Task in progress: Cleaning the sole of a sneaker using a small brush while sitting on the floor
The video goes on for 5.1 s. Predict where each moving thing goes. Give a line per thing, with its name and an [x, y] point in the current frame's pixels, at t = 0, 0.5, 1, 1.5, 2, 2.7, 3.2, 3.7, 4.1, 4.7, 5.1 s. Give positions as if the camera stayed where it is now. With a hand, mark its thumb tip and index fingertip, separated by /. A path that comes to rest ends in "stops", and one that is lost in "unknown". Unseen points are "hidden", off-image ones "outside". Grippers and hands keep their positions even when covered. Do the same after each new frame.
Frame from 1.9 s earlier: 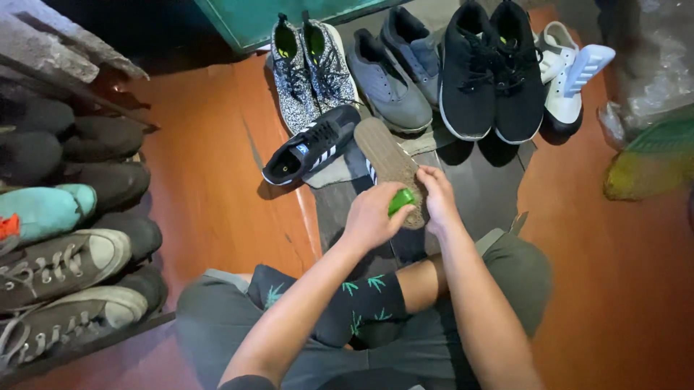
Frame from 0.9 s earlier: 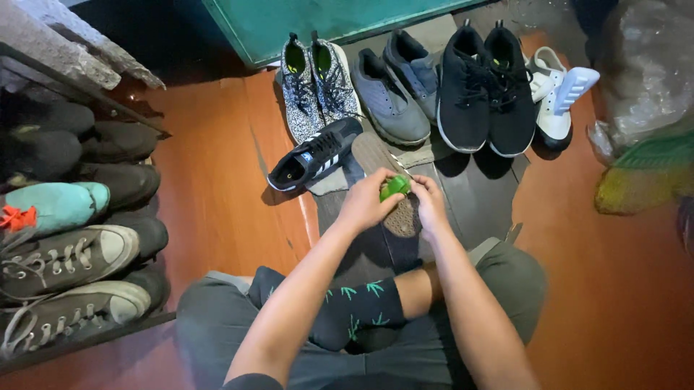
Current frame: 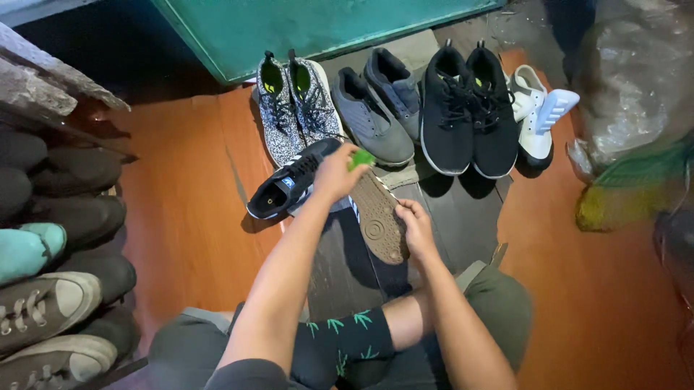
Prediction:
small green brush: [361, 159] [334, 155] [358, 158] [360, 229] [368, 255] [368, 243] [372, 222] [335, 226] [360, 222] [376, 212] [333, 222]
left hand: [368, 169]/[361, 154] [338, 162]/[329, 152] [362, 166]/[356, 153] [364, 240]/[362, 219] [371, 265]/[371, 246] [371, 254]/[369, 234] [379, 232]/[374, 214] [339, 233]/[333, 219] [366, 230]/[361, 215] [381, 221]/[376, 203] [335, 231]/[330, 215]

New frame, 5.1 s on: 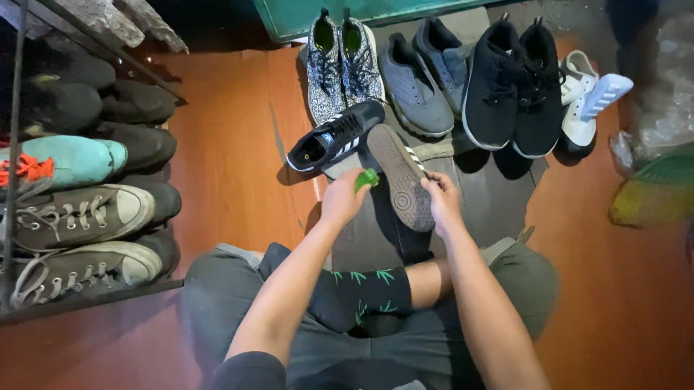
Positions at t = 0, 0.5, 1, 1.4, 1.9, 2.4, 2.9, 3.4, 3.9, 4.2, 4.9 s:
black sneaker with white stripes and brown sole: [401, 178] [402, 178] [399, 175] [400, 178] [400, 176] [401, 178] [402, 177] [402, 169] [411, 180] [424, 193] [418, 203]
small green brush: [367, 179] [389, 179] [411, 172] [356, 187] [401, 177] [391, 166] [356, 178] [418, 169] [385, 139] [346, 145] [411, 184]
left hand: [368, 187]/[364, 172] [392, 188]/[388, 170] [416, 180]/[413, 162] [359, 195]/[354, 181] [405, 185]/[402, 167] [395, 174]/[390, 158] [359, 185]/[353, 172] [419, 178]/[418, 161] [388, 147]/[384, 134] [348, 153]/[340, 142] [412, 197]/[408, 182]
right hand: [421, 179]/[424, 174] [421, 181]/[425, 175] [423, 181]/[425, 175] [421, 180]/[424, 175] [421, 181]/[423, 176] [422, 180]/[424, 176] [424, 179]/[425, 175] [431, 181]/[430, 182] [447, 179]/[445, 176] [466, 183]/[458, 182] [443, 188]/[443, 192]

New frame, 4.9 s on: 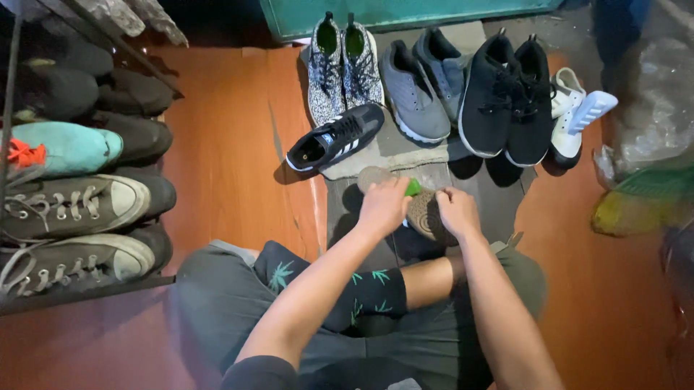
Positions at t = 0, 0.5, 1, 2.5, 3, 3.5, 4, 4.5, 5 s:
black sneaker with white stripes and brown sole: [414, 206] [406, 206] [407, 205] [401, 201] [403, 202] [399, 200] [399, 204] [398, 202] [404, 203]
small green brush: [410, 187] [374, 186] [382, 175] [344, 159] [410, 186] [349, 161] [380, 173] [338, 169] [397, 181]
left hand: [410, 200]/[407, 185] [376, 197]/[374, 176] [387, 186]/[379, 168] [348, 167]/[340, 156] [411, 197]/[409, 177] [353, 172]/[345, 157] [384, 182]/[379, 166] [341, 179]/[334, 168] [398, 194]/[394, 177]
right hand: [440, 192]/[438, 196] [434, 191]/[434, 195] [437, 191]/[437, 199] [433, 191]/[429, 193] [432, 192]/[431, 194] [431, 190]/[429, 194] [426, 192]/[424, 192] [430, 192]/[429, 193] [434, 191]/[433, 196]

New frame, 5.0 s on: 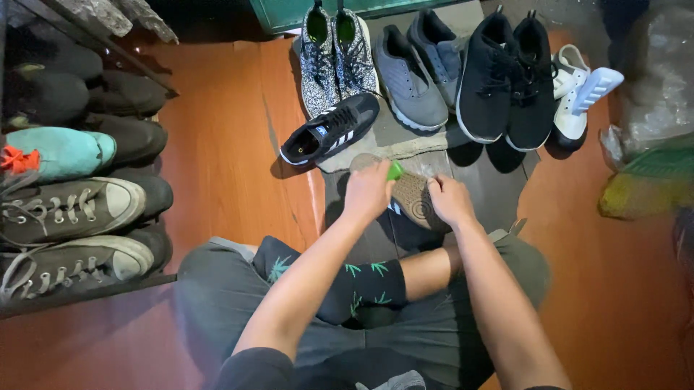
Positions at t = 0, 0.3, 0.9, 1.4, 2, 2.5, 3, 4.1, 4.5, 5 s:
small green brush: [393, 171] [392, 186] [362, 157] [360, 150] [377, 157] [360, 159] [350, 154] [397, 174] [370, 162] [357, 156]
left hand: [394, 184]/[389, 167] [389, 196]/[391, 178] [366, 167]/[361, 150] [365, 158]/[356, 149] [379, 167]/[373, 153] [361, 169]/[353, 154] [352, 165]/[343, 153] [400, 183]/[396, 165] [370, 173]/[367, 156] [358, 166]/[351, 152]

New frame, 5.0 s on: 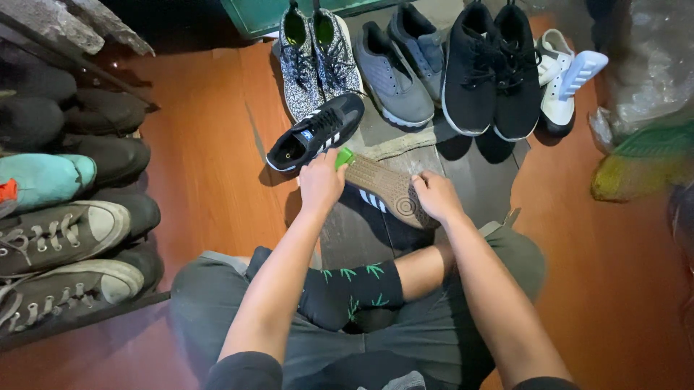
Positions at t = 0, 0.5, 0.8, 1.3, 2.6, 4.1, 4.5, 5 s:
small green brush: [344, 158] [358, 154] [396, 177] [353, 162] [333, 152] [366, 171] [382, 200] [375, 205]
left hand: [345, 168]/[337, 155] [359, 163]/[351, 147] [396, 189]/[391, 176] [355, 173]/[347, 157] [335, 162]/[326, 149] [372, 181]/[363, 168] [379, 210]/[378, 193] [370, 211]/[376, 192]

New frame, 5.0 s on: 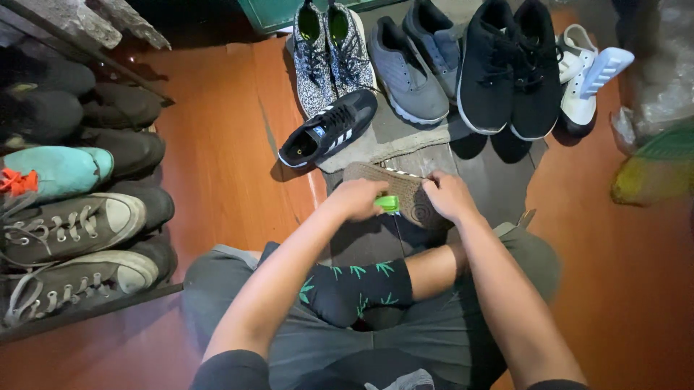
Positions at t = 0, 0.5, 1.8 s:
small green brush: [386, 204] [402, 183] [337, 152]
left hand: [382, 209]/[388, 190] [398, 194]/[399, 176] [339, 164]/[331, 151]

